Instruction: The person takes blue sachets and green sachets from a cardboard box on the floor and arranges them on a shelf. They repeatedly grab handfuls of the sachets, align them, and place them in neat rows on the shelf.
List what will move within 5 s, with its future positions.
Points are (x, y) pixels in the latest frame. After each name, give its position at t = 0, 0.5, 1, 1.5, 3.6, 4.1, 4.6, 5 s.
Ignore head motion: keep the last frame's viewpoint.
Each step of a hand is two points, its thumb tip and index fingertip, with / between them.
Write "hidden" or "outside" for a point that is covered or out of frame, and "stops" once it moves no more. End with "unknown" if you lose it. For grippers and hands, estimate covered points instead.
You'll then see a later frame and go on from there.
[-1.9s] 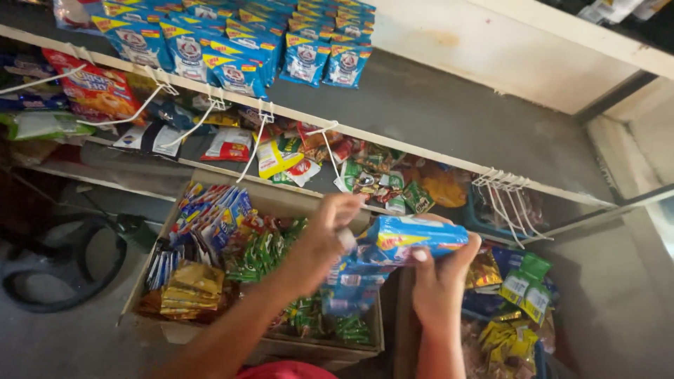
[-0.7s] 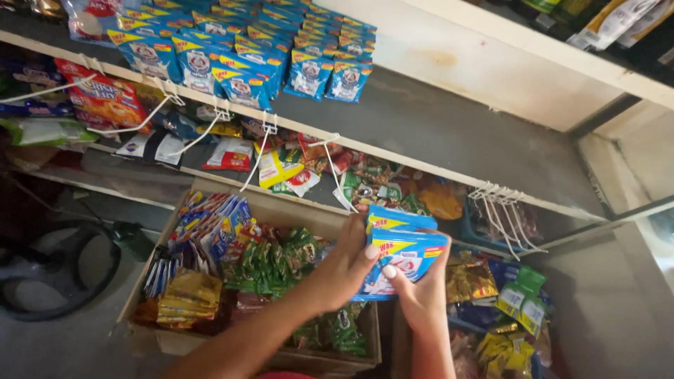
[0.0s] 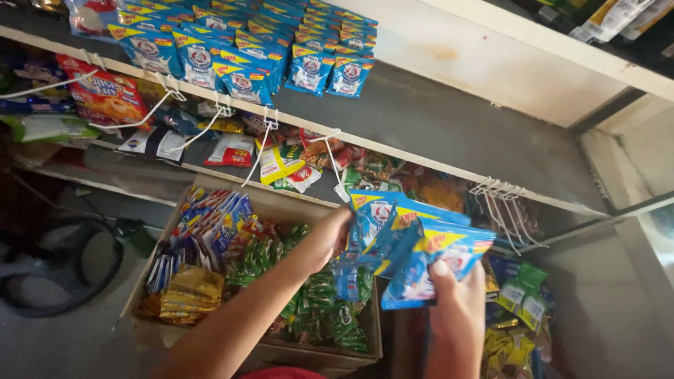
strip of blue Bear Brand sachets: (419, 251) (398, 253) (479, 263) (422, 240) (462, 232) (425, 128) (385, 113) (381, 103)
left hand: (356, 207)/(376, 204) (362, 217)/(371, 204) (367, 260)/(377, 250) (385, 216)/(371, 190) (361, 182)/(360, 151) (394, 85)/(404, 79) (377, 60)/(392, 56) (393, 61)/(398, 55)
right hand: (437, 262)/(439, 239) (406, 264)/(418, 219) (439, 260)/(430, 217) (456, 265)/(429, 222) unknown

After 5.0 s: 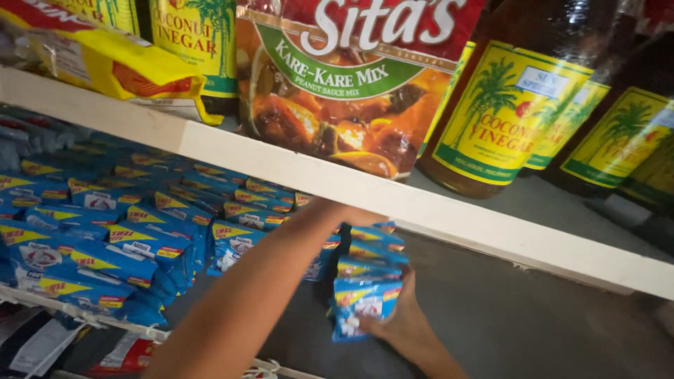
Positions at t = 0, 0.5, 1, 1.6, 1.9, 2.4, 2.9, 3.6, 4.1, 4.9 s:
strip of blue Bear Brand sachets: (366, 284) (356, 251) (358, 272) outside stops
left hand: (384, 215)/(391, 204) (398, 212)/(397, 201) (366, 276)/(394, 254) (403, 371)/(424, 298) outside outside outside outside outside outside
right hand: (357, 317)/(394, 259) (354, 280)/(383, 230) (423, 240)/(411, 223) (491, 324)/(476, 298) outside outside outside unknown

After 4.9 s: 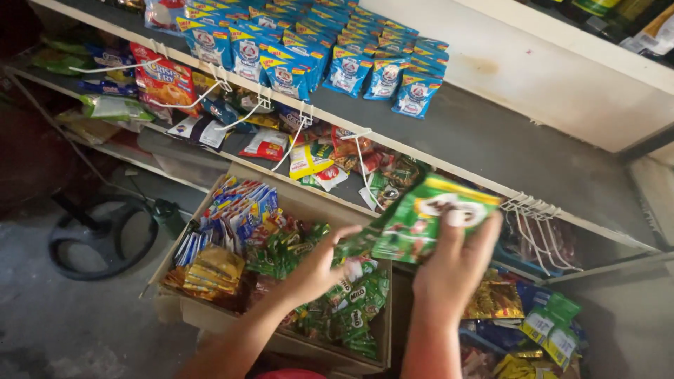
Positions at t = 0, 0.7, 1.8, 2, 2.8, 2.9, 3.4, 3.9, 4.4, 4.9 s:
strip of green Milo sachets: (430, 223) (390, 226) (392, 233) (393, 224) (396, 247) (398, 243) (403, 234) (449, 219) (380, 237) (430, 206)
left hand: (359, 269)/(356, 232) (374, 217)/(376, 203) (344, 186)/(364, 197) (364, 200)/(385, 193) (346, 198)/(360, 194) (354, 193)/(367, 187) (376, 201)/(402, 190) (341, 221)/(345, 215) (338, 190)/(348, 181) (336, 236)/(336, 207)
right hand: (454, 214)/(465, 203) (389, 232)/(439, 209) (404, 230)/(425, 208) (400, 233)/(431, 212) (418, 244)/(431, 214) (411, 247)/(432, 214) (400, 260)/(447, 222) (501, 237)/(496, 201) (405, 246)/(422, 207) (491, 241)/(477, 213)

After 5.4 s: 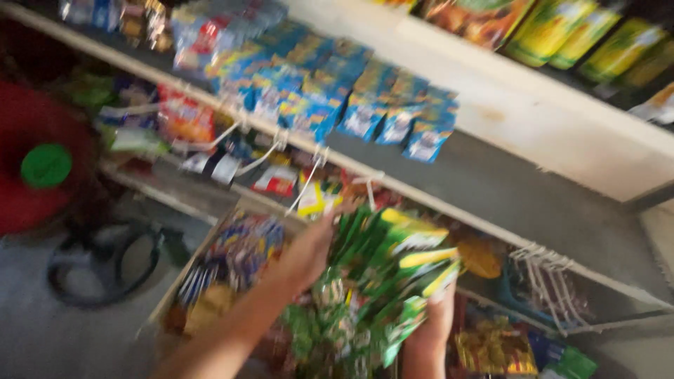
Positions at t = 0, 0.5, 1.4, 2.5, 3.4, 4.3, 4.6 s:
strip of green Milo sachets: (398, 272) (417, 202) (399, 142) (397, 140) (395, 147) (390, 157) (384, 144)
left hand: (328, 219)/(345, 209) (389, 153)/(398, 155) (390, 150)/(382, 106) (400, 179)/(401, 130) (370, 127)/(361, 119) (382, 174)/(369, 142) (344, 196)/(337, 169)
right hand: (431, 282)/(437, 253) (433, 217)/(461, 202) (385, 172)/(428, 149) (403, 127)/(405, 121) (455, 131)/(451, 126) (421, 161)/(401, 162) (445, 200)/(430, 191)

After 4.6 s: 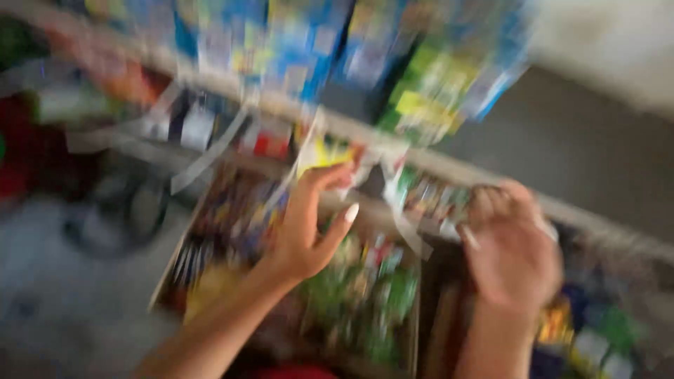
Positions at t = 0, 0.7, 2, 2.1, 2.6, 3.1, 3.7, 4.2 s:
strip of green Milo sachets: hidden (287, 277) (348, 319) (345, 311) outside (380, 317) (508, 333) (406, 315)
left hand: (353, 210)/(340, 166) (286, 298)/(290, 282) (338, 253)/(353, 233) (329, 231)/(342, 223) outside/(371, 314) (356, 304)/(365, 283) (351, 330)/(363, 297) (360, 293)/(381, 283)
right hand: (520, 224)/(491, 195) (311, 306)/(314, 272) (357, 366)/(337, 340) outside/(343, 345) (393, 340)/(385, 326) (395, 329)/(430, 301) outside (431, 337)/(456, 311)

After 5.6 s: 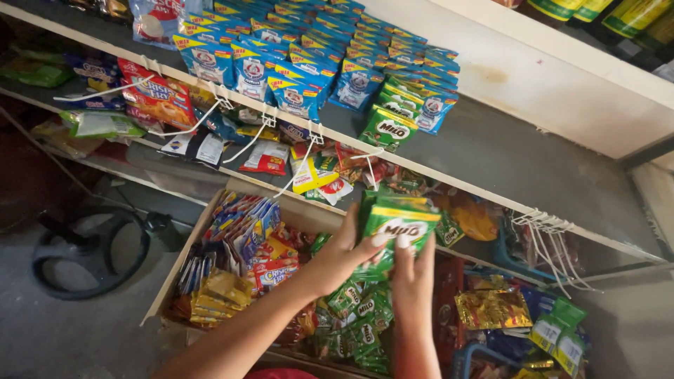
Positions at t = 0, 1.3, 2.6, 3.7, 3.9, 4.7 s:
strip of green Milo sachets: (396, 234) (359, 124) (361, 111) (362, 143) hidden hidden
left hand: (380, 237)/(373, 205) (350, 128)/(345, 110) (344, 115)/(362, 82) (313, 260)/(317, 250) (310, 302)/(313, 291) (335, 320)/(329, 292)
right hand: (402, 238)/(413, 219) (363, 135)/(381, 115) (352, 139)/(364, 120) (392, 281)/(385, 282) (359, 325)/(359, 321) (366, 300)/(374, 289)

